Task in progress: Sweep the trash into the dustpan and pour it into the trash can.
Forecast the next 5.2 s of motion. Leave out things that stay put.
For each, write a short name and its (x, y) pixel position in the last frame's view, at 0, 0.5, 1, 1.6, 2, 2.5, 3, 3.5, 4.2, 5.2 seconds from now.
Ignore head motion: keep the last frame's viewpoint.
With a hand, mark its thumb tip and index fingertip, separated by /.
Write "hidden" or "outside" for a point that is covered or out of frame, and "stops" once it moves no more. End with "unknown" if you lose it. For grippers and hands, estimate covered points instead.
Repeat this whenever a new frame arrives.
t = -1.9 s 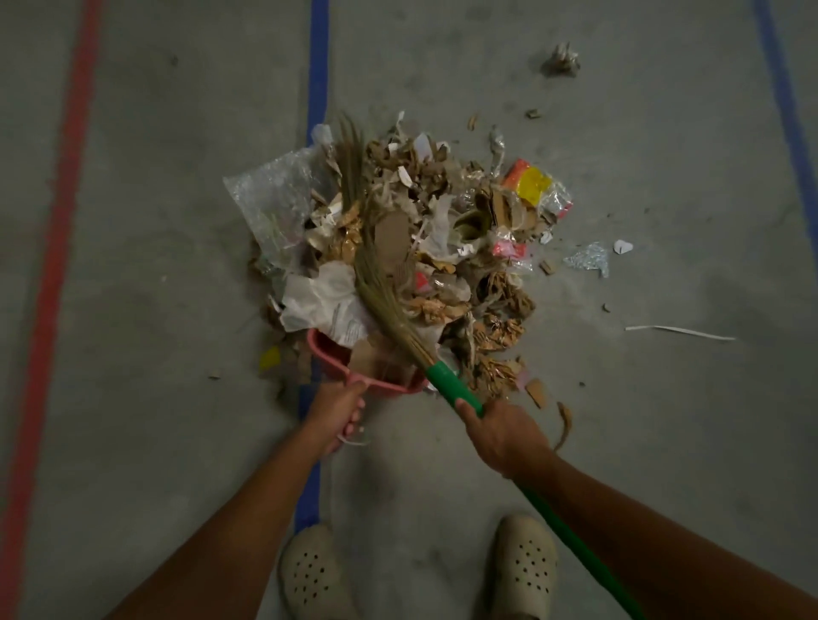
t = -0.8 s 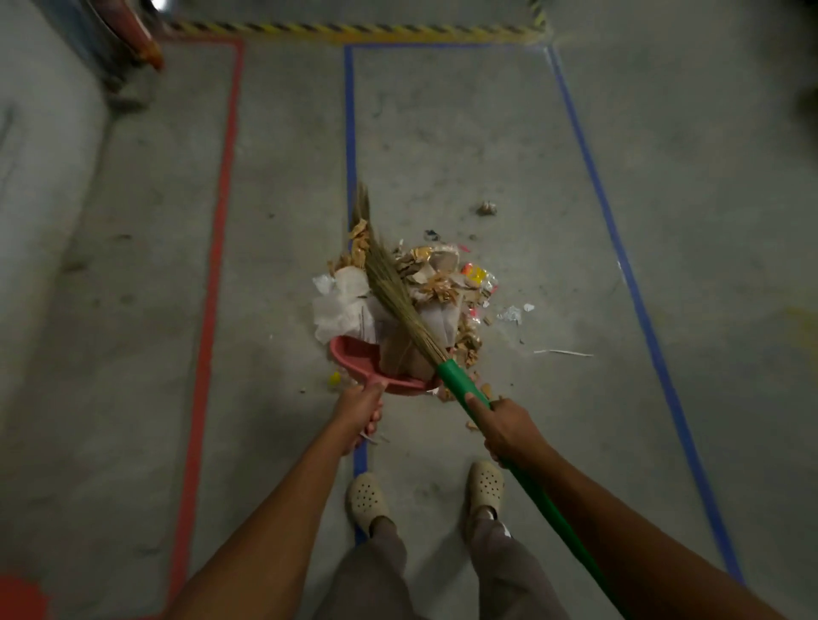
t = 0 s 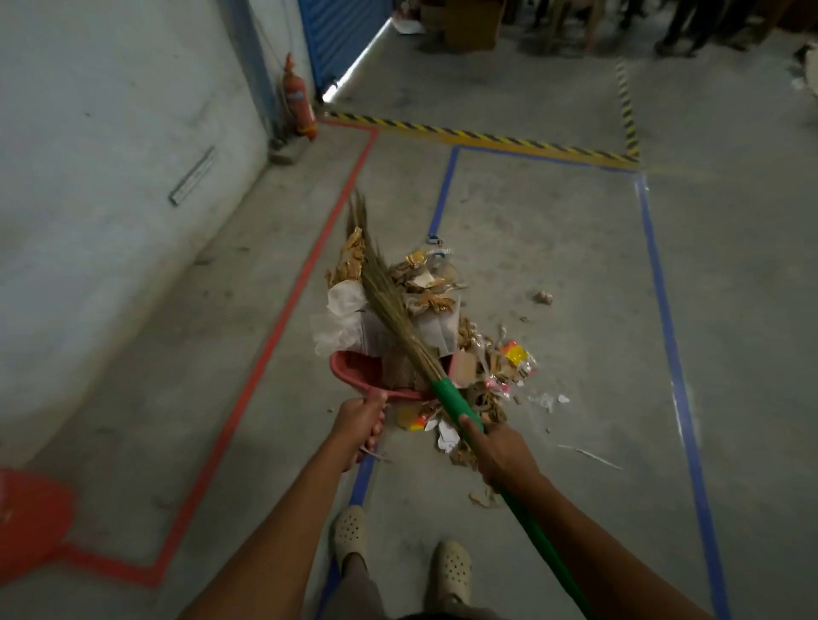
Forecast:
grass broom with green handle: (445, 390) (401, 412) (261, 448) (29, 528) outside outside outside outside outside outside
pink plastic dustpan: (389, 363) (336, 397) (190, 441) outside outside outside outside outside outside outside
bunch of white paper and cardboard scraps: (394, 304) (334, 325) (227, 349) (12, 448) outside outside outside outside outside outside
left hand: (382, 390)/(382, 417) (333, 426)/(336, 455) (191, 473)/(193, 503) outside outside outside outside outside outside outside
right hand: (463, 414)/(469, 449) (423, 436)/(443, 460) (283, 468)/(312, 500) (57, 538)/(112, 548) outside outside outside outside outside outside

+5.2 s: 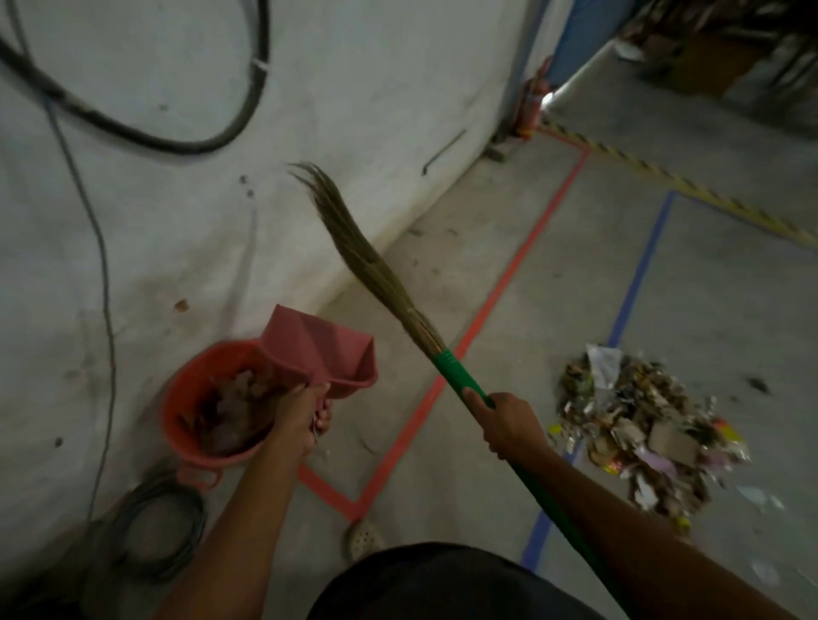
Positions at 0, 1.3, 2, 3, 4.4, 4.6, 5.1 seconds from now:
grass broom with green handle: (446, 363) outside (714, 471) (686, 580) (731, 562) (707, 542) (699, 557)
pink plastic dustpan: (320, 349) (682, 398) (616, 358) (597, 444) (606, 460) (608, 463) (634, 468)
pile of cardboard scraps and wrappers: (642, 428) (642, 428) (642, 428) (642, 428) (642, 428) (711, 448) (702, 441)
left hand: (327, 391)/(322, 392) (663, 421)/(663, 433) (604, 376)/(605, 384) (586, 452)/(581, 458) (592, 454)/(575, 463) (591, 455)/(575, 461) (616, 460)/(607, 469)
right hand: (464, 390)/(482, 424) outside (722, 496)/(726, 516) (689, 602)/outside (735, 571)/(719, 588) (708, 543)/(698, 562) (698, 568)/(685, 588)

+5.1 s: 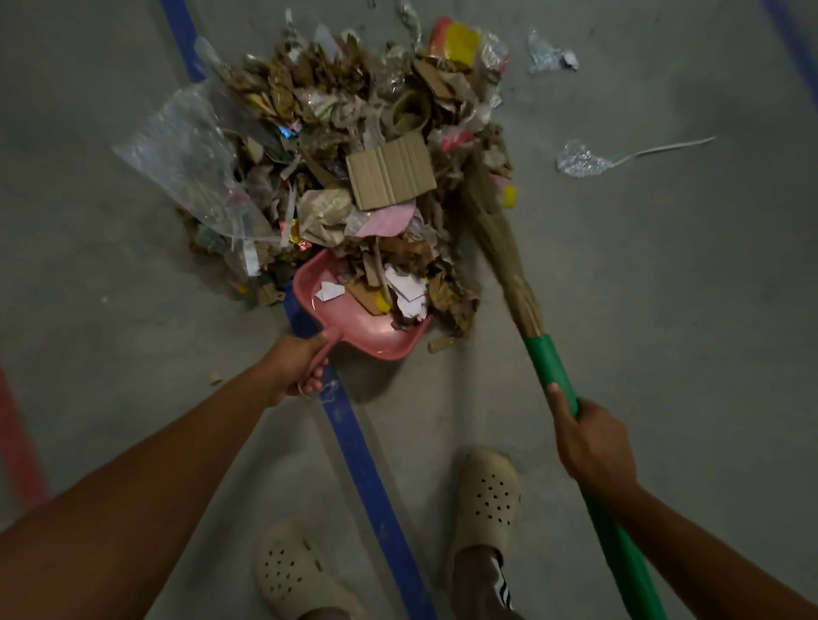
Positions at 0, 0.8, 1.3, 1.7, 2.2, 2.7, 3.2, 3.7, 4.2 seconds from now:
grass broom with green handle: (542, 352) (470, 328) (642, 369) hidden hidden hidden hidden hidden hidden
pink plastic dustpan: (363, 306) (371, 267) (296, 94) hidden hidden hidden hidden hidden hidden
pile of cardboard scraps and wrappers: (345, 166) (362, 155) stops
bunch of crumpled brown tape and scraps: (396, 262) (376, 218) outside hidden hidden hidden hidden hidden hidden
left hand: (327, 331)/(327, 364) (347, 284)/(348, 329) (221, 219)/(243, 367) unknown
right hand: (552, 383)/(559, 429) (483, 354)/(496, 401) (739, 499)/outside unknown

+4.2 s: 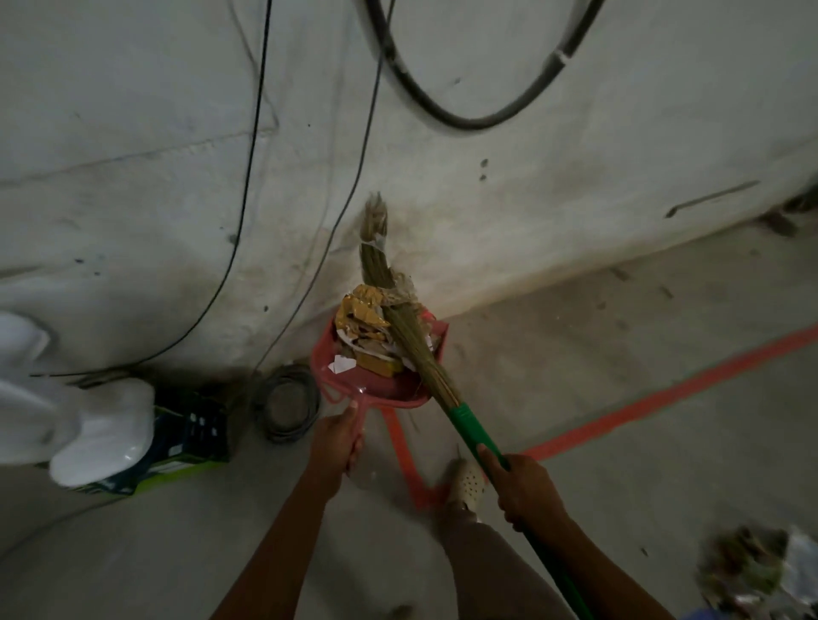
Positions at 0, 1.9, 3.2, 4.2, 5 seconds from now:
grass broom with green handle: (461, 417) (412, 344) (450, 476) outside outside
pink plastic dustpan: (380, 363) (334, 340) (364, 337) outside (763, 554)
bunch of crumpled brown tape and scraps: (376, 327) (361, 315) hidden hidden hidden
left hand: (354, 401)/(362, 436) (327, 337)/(324, 352) (350, 361)/(338, 394) (746, 612)/(751, 615) (730, 561)/(728, 568)
right hand: (482, 445)/(493, 488) (423, 351)/(437, 369) (453, 504)/(460, 552) outside outside

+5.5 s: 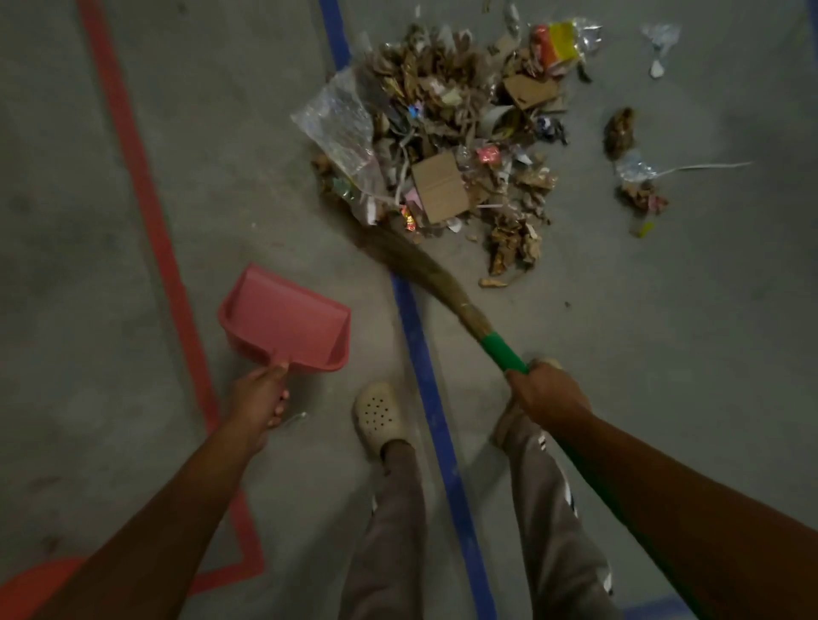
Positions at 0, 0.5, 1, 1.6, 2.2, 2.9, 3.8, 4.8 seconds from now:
grass broom with green handle: (496, 346) (716, 337) (767, 276) (712, 283) (565, 299) (571, 210) (545, 256) hidden
pink plastic dustpan: (285, 321) (456, 250) (580, 195) (503, 234) (491, 273) (452, 215) (466, 200) hidden
pile of cardboard scraps and wrappers: (441, 141) (510, 101) (513, 115) (513, 115) (487, 134) (455, 115) (432, 125) (432, 125)
bunch of brown cardboard pieces: hidden hidden hidden hidden (491, 237) (474, 202) (446, 166) outside
left hand: (285, 357)/(288, 375) (446, 290)/(440, 315) (558, 233)/(551, 251) (488, 267)/(477, 291) (475, 297)/(463, 318) (437, 235)/(429, 256) (461, 222)/(452, 254) unknown
right hand: (513, 369)/(527, 390) (745, 385)/(758, 423) (762, 295)/(761, 327) (725, 318)/(735, 343) (575, 316)/(581, 339) (573, 210)/(567, 241) (563, 272)/(572, 305) unknown

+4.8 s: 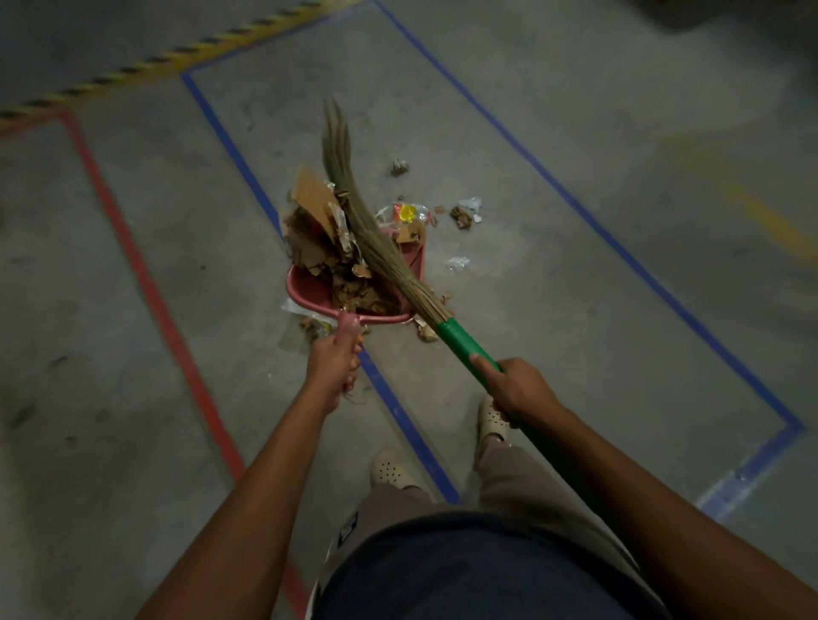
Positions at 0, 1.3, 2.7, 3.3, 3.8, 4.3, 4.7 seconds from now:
grass broom with green handle: (451, 334) (445, 574) outside outside outside outside outside
pink plastic dustpan: (355, 277) outside outside outside outside outside outside
bunch of brown cardboard pieces: (335, 249) (188, 477) outside outside stops
left hand: (353, 312)/(360, 345) outside outside outside outside outside outside
right hand: (472, 353)/(486, 390) (494, 597)/(520, 607) outside outside outside outside outside

